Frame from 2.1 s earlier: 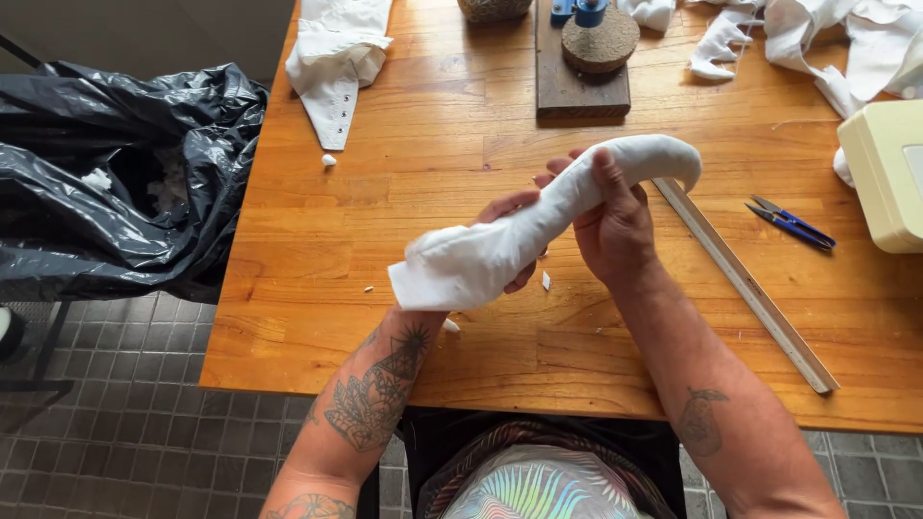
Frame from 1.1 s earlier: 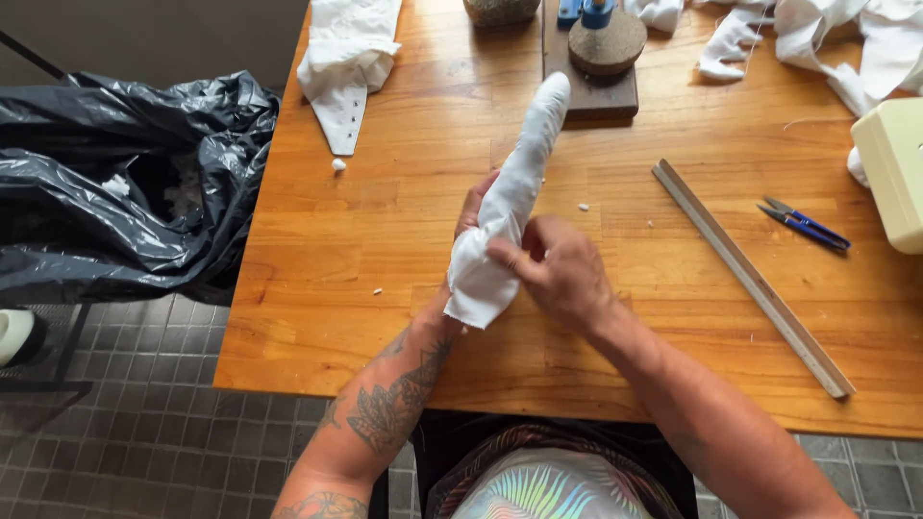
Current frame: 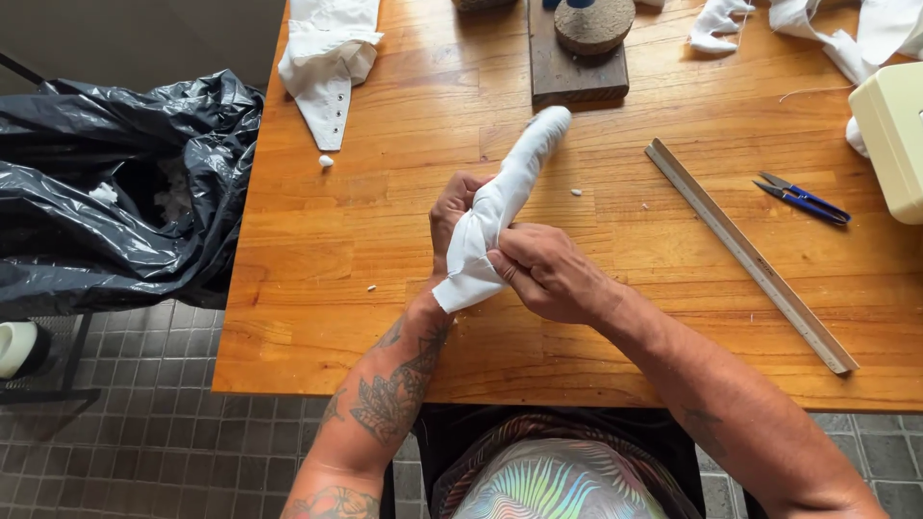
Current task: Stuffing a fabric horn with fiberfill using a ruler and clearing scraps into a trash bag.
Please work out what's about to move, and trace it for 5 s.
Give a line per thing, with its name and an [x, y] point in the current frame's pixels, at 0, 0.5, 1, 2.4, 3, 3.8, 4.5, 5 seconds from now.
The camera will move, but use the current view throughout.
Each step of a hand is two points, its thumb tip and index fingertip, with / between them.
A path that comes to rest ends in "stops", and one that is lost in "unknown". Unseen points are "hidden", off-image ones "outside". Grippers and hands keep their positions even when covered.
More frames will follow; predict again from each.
white fabric horn: [500, 202] [514, 203] [513, 232] [527, 202] [526, 200] [475, 179] [501, 155] [493, 169]
left hand: [510, 207]/[505, 180] [516, 231]/[510, 171] [519, 267]/[529, 214] [499, 209]/[493, 179] [518, 220]/[506, 154] [482, 193]/[458, 155] [486, 216]/[520, 174] [476, 229]/[468, 211]
right hand: [492, 254]/[519, 273] [501, 246]/[531, 265] [500, 275]/[540, 292] [523, 210]/[527, 177] [551, 181]/[567, 182] [494, 264]/[509, 223] [520, 239]/[527, 220] [543, 229]/[528, 216]

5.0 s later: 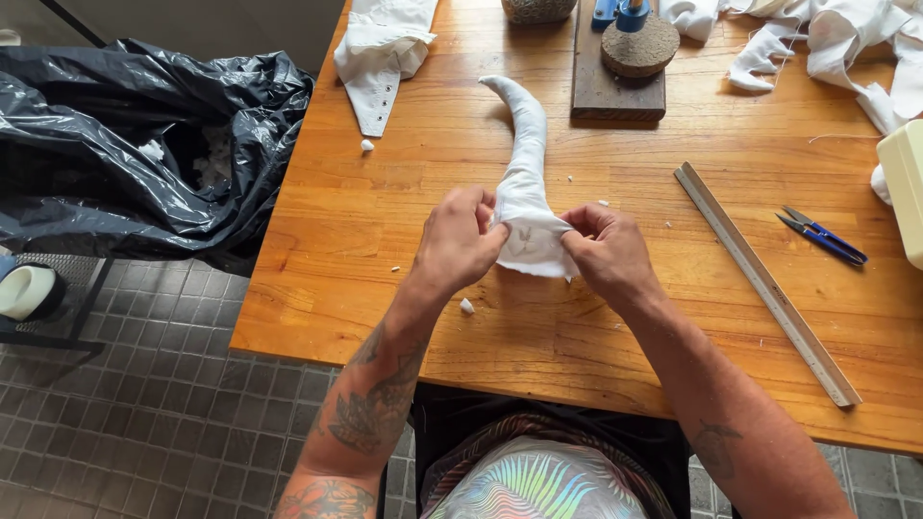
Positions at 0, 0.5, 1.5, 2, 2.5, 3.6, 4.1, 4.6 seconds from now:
left hand: [501, 228]/[495, 210] [511, 213]/[516, 214] [503, 227]/[493, 221] [528, 215]/[528, 204] [553, 236]/[564, 232] [528, 234]/[496, 232] [545, 263]/[528, 300] [515, 337]/[496, 258]
right hand: [564, 236]/[552, 222] [537, 243]/[545, 198] [554, 226]/[558, 221] [515, 273]/[512, 259] [497, 281]/[520, 250] [537, 300]/[536, 269] [565, 288]/[547, 264] [575, 288]/[573, 273]

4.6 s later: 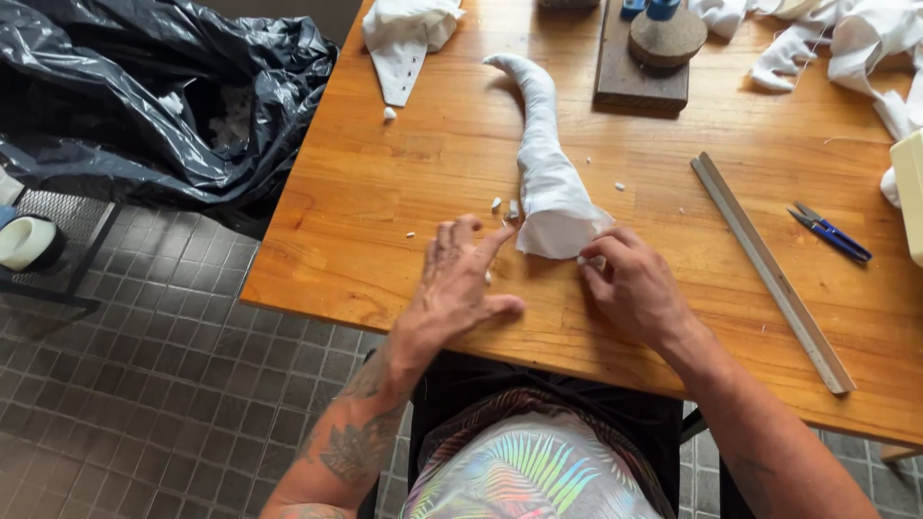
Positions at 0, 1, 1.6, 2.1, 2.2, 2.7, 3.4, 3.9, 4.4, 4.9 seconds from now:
white fabric horn: [542, 153] [538, 155] [543, 144] [564, 142] [577, 144] [569, 142] [553, 145] [563, 154] [542, 150] [529, 153]
left hand: [523, 310]/[510, 232] [519, 246]/[519, 242] [565, 229]/[567, 239] [555, 213]/[553, 225] [553, 215]/[552, 225] [517, 234]/[516, 240] [554, 226]/[557, 231] [562, 228]/[570, 234] [565, 201]/[567, 196] [566, 207]/[572, 222]
right hand: [584, 268]/[584, 254] [571, 239]/[568, 220] [585, 211]/[586, 224] [568, 240]/[565, 247] [566, 241]/[564, 245] [537, 227]/[545, 232] [542, 222]/[560, 228] [576, 251]/[567, 251] [557, 249]/[576, 273] [527, 238]/[553, 169]

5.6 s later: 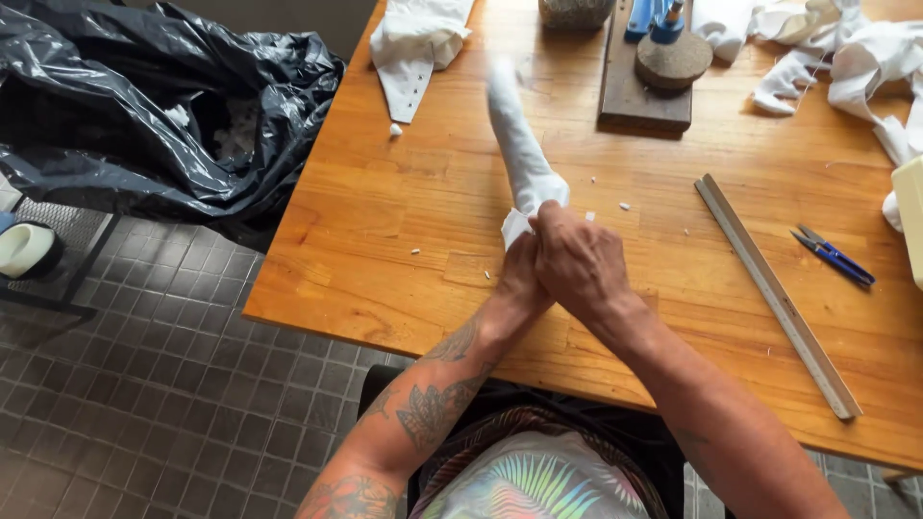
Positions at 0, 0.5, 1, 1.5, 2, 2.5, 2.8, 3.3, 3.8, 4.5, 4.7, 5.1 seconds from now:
white fabric horn: [528, 163] [554, 173] [555, 210] [520, 200] [507, 210] [508, 224] [516, 228] [503, 205] [485, 198] [469, 185] [466, 186] [462, 163]
left hand: [488, 250]/[499, 263] [480, 268]/[492, 282] [489, 276]/[500, 293] [483, 289]/[493, 307] [481, 294]/[493, 313] [462, 267]/[475, 288] [455, 266]/[467, 288] [472, 268]/[484, 292] [516, 236]/[528, 269] [518, 223]/[533, 253] [516, 213]/[525, 254] [554, 192]/[510, 239]
right hand: [535, 226]/[548, 233] [553, 262]/[556, 275] [495, 288]/[507, 305] [473, 313]/[485, 314] [532, 215]/[535, 219] [434, 178]/[453, 162] [452, 174]/[462, 154] [505, 233]/[514, 195] [566, 225]/[607, 188] [498, 265]/[517, 244] [528, 231]/[530, 233] [516, 225]/[529, 241]

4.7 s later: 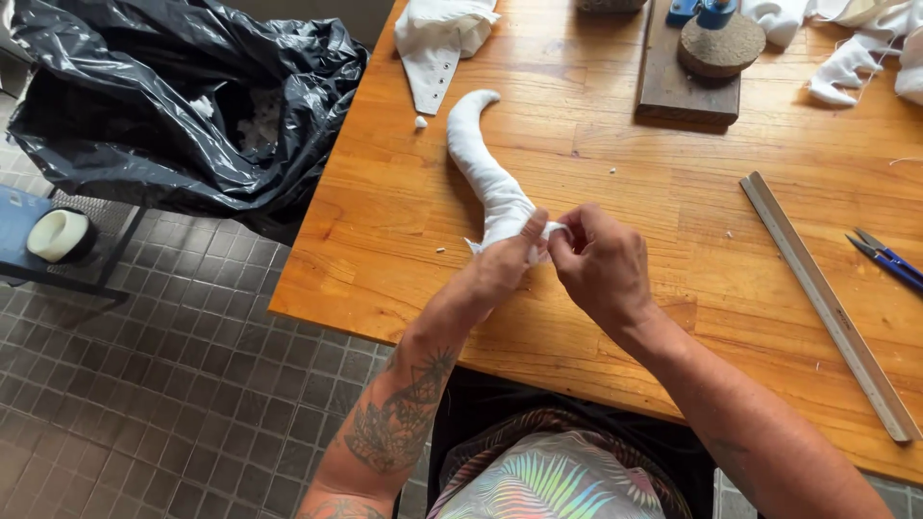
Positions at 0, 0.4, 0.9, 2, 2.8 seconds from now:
white fabric horn: [493, 183] [493, 164] [624, 148] [737, 239] [652, 279]
left hand: [546, 212]/[553, 253] [594, 197]/[540, 241] [588, 255]/[569, 204] [716, 235]/[665, 244] [704, 399]/[672, 392]
right hand: [558, 231]/[561, 233] [548, 228]/[563, 245] [654, 190]/[685, 173] [683, 338]/[706, 298] [674, 420]/[659, 404]

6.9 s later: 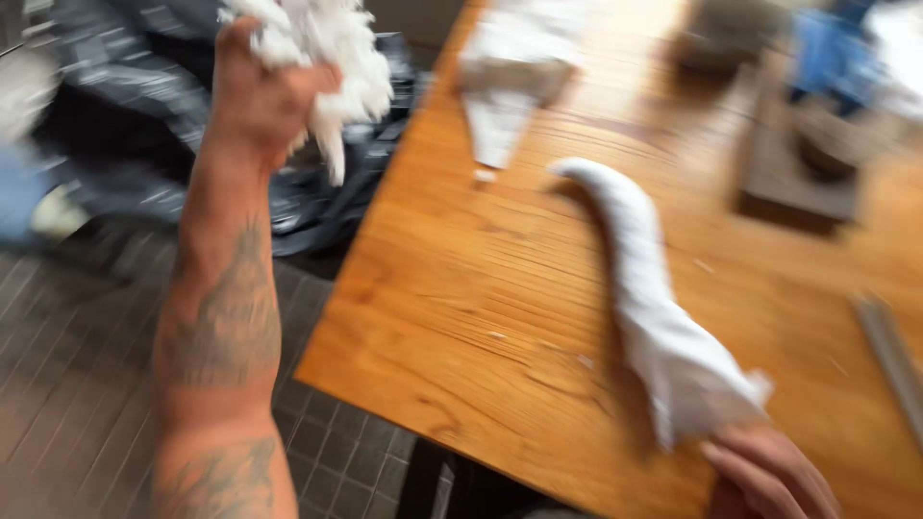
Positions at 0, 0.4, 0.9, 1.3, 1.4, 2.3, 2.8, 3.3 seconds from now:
white fabric horn: [652, 303] [609, 346] [609, 346] [609, 346] [609, 346] [635, 305] [638, 275] [619, 232]
clump of white fiberfill: [325, 61] [864, 327] [811, 373] [794, 358] [756, 360] [842, 384] [876, 437] [720, 362]
left hand: [352, 75]/[347, 40] [818, 360]/[820, 343] [729, 400]/[854, 384] [749, 381]/[790, 365] [727, 417]/[710, 393] [696, 389]/[703, 414] [740, 372]/[767, 373] [723, 330]/[767, 326]
right hand: [729, 479]/[712, 467] outside [772, 429]/[886, 325] [752, 393]/[819, 308] [757, 382]/[774, 327] [864, 389]/[899, 362] [854, 448]/[922, 456] [707, 395]/[728, 390]

